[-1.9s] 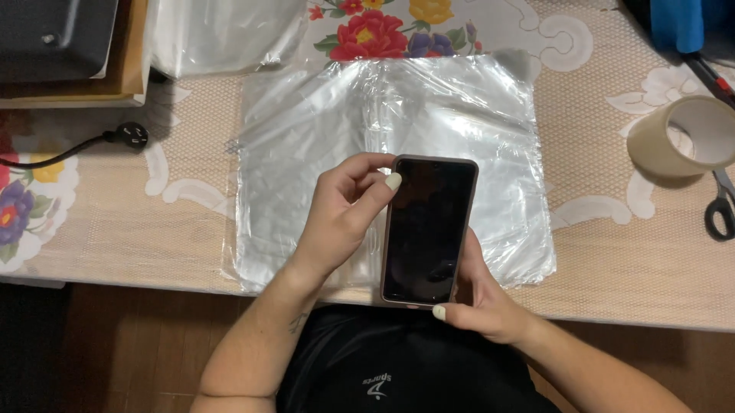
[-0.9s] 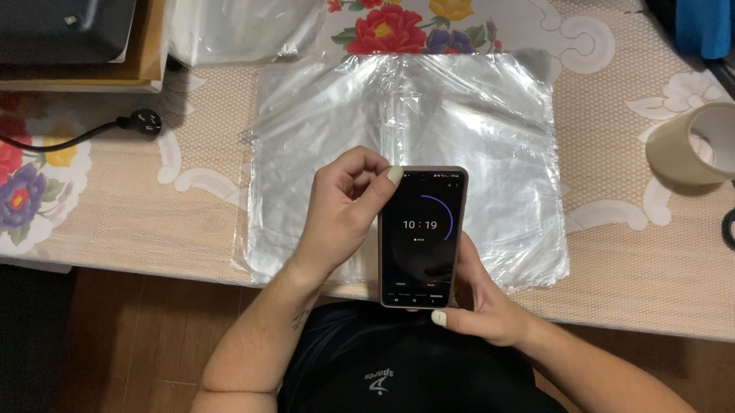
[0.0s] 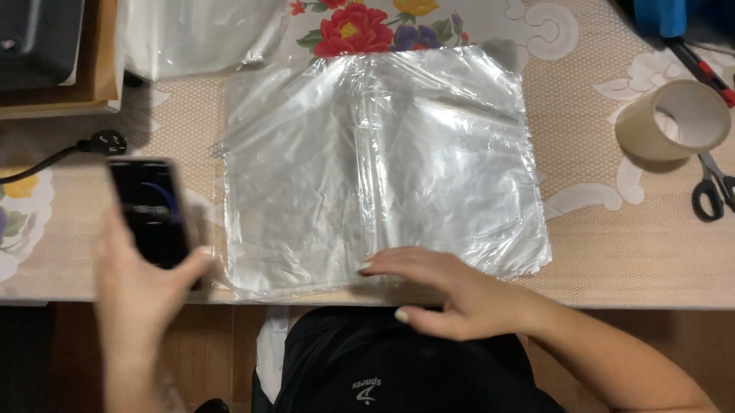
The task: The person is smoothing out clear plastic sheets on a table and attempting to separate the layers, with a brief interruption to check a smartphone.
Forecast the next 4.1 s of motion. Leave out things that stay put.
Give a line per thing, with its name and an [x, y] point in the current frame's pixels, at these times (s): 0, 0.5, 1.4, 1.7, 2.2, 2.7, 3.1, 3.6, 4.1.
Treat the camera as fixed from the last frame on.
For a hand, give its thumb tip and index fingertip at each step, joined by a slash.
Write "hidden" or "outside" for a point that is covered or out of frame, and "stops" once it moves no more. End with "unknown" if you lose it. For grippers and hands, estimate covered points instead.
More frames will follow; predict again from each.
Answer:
black smartphone in pinkish case: [153, 216] [58, 219] [108, 211] stops
stack of clear plastic sheets: [431, 166] [431, 166] [448, 165] [442, 161] [439, 163] [438, 165] [439, 157] [439, 161] [444, 161]
left hand: [208, 258]/[121, 198] [90, 235]/[55, 228] [448, 196]/[439, 171] [441, 199]/[453, 225] [435, 195]/[449, 208] [463, 211]/[468, 196] [455, 198]/[446, 195] [456, 216]/[475, 197] [457, 197]/[468, 176]
right hand: [400, 313]/[365, 275] [527, 260]/[502, 214] [540, 228]/[538, 215] [526, 246]/[502, 225] [521, 197]/[504, 195] [504, 186]/[505, 180] [501, 188]/[501, 183] [503, 184]/[502, 180] [506, 205]/[506, 201]

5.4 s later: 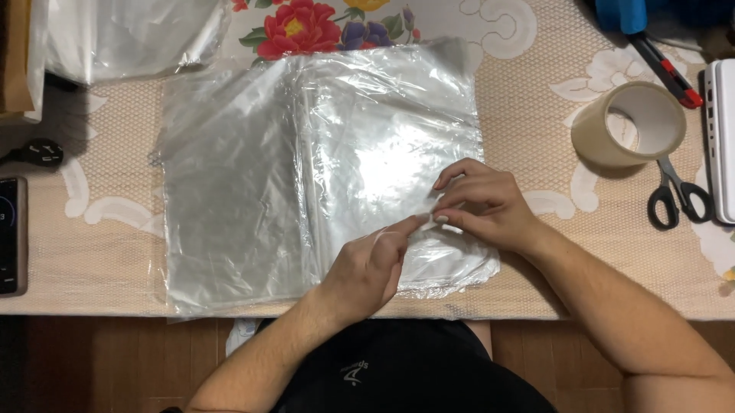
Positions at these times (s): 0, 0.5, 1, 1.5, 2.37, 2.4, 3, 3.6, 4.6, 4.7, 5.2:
left hand: [405, 247]/[409, 246] [403, 261]/[424, 230] [404, 261]/[413, 221] [404, 257]/[408, 251] [407, 238]/[405, 231] [406, 237]/[404, 230] [409, 238]/[420, 214] [409, 248]/[416, 231] [401, 240]/[415, 208] [435, 287]/[450, 276] [435, 274]/[448, 263]
right hand: [434, 212]/[435, 213] [471, 224]/[471, 190] [459, 262]/[451, 254] [443, 231]/[435, 231] [455, 245]/[454, 233] [455, 248]/[451, 237] [459, 255]/[455, 248] [434, 215]/[435, 218] [418, 216]/[414, 205] [417, 207]/[414, 197] [421, 218]/[415, 207]

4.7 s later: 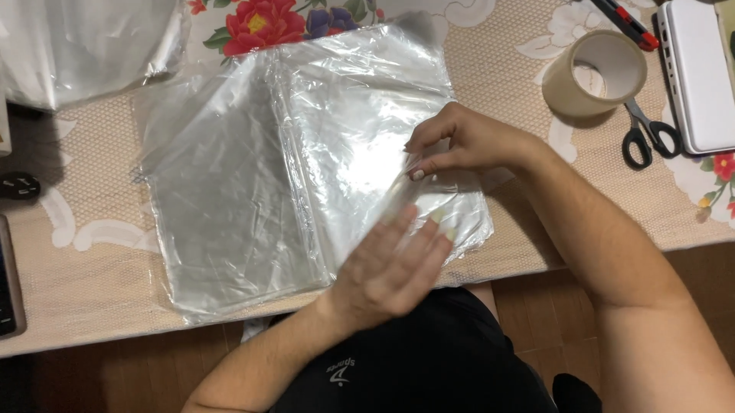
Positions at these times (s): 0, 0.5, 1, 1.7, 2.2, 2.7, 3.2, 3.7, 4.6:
left hand: [439, 251]/[453, 239] [436, 243]/[447, 230] [428, 219]/[433, 216] [414, 185]/[419, 180] [451, 209]/[454, 198] [419, 234]/[427, 252] [414, 194]/[407, 196] [453, 252]/[460, 234] [436, 209]/[436, 202]
right hand: [410, 180]/[406, 170] [416, 189]/[408, 180] [418, 183]/[408, 176] [416, 176]/[409, 173] [414, 172]/[407, 170] [419, 169]/[403, 165] [417, 163]/[406, 165] stops

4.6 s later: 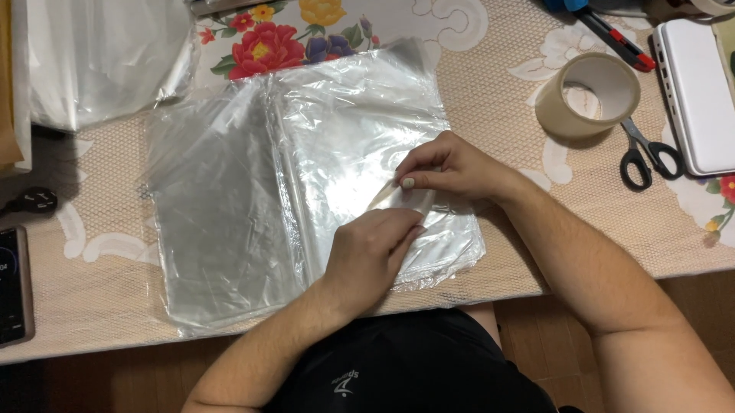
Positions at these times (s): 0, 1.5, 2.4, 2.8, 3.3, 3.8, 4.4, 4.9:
left hand: [421, 230]/[422, 223] [426, 265]/[434, 258] [380, 189]/[369, 197] [428, 267]/[435, 254] [425, 244]/[424, 242] [387, 207]/[385, 204] [430, 266]/[437, 253] [427, 269]/[442, 256]
right hand: [402, 181]/[393, 182] [402, 185]/[391, 178] [398, 191]/[391, 183] [401, 185]/[392, 181] [400, 185]/[394, 181] [407, 197]/[393, 178] [400, 185]/[393, 179] [399, 184]/[392, 180]

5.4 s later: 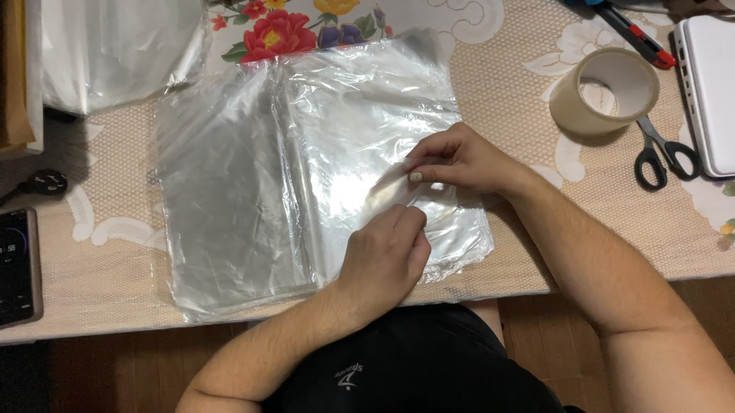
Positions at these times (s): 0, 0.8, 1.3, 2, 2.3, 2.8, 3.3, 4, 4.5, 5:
left hand: [417, 232]/[421, 229] [427, 252]/[442, 244] [401, 210]/[393, 223] [438, 260]/[451, 247] [426, 254]/[440, 247] [413, 210]/[410, 207] [389, 190]/[384, 191] [431, 271]/[449, 244] [431, 263]/[452, 246] [418, 225]/[424, 223]
right hand: [410, 178]/[403, 174] [409, 177]/[402, 172] [410, 174]/[403, 172] [409, 177]/[402, 172] [409, 178]/[402, 172] [408, 175]/[400, 172] [411, 195]/[399, 175] [413, 177]/[402, 168] stops

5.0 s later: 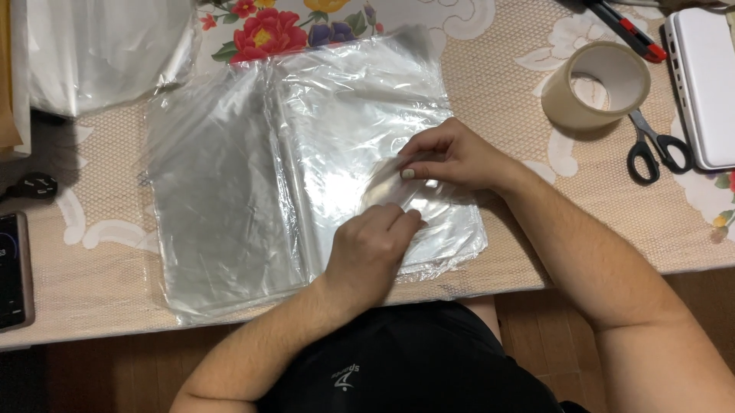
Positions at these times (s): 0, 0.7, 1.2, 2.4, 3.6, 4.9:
left hand: [411, 222]/[417, 220] [385, 186]/[369, 204] [428, 255]/[433, 246] [392, 185]/[387, 189] [435, 260]/[444, 245] [412, 198]/[406, 196]

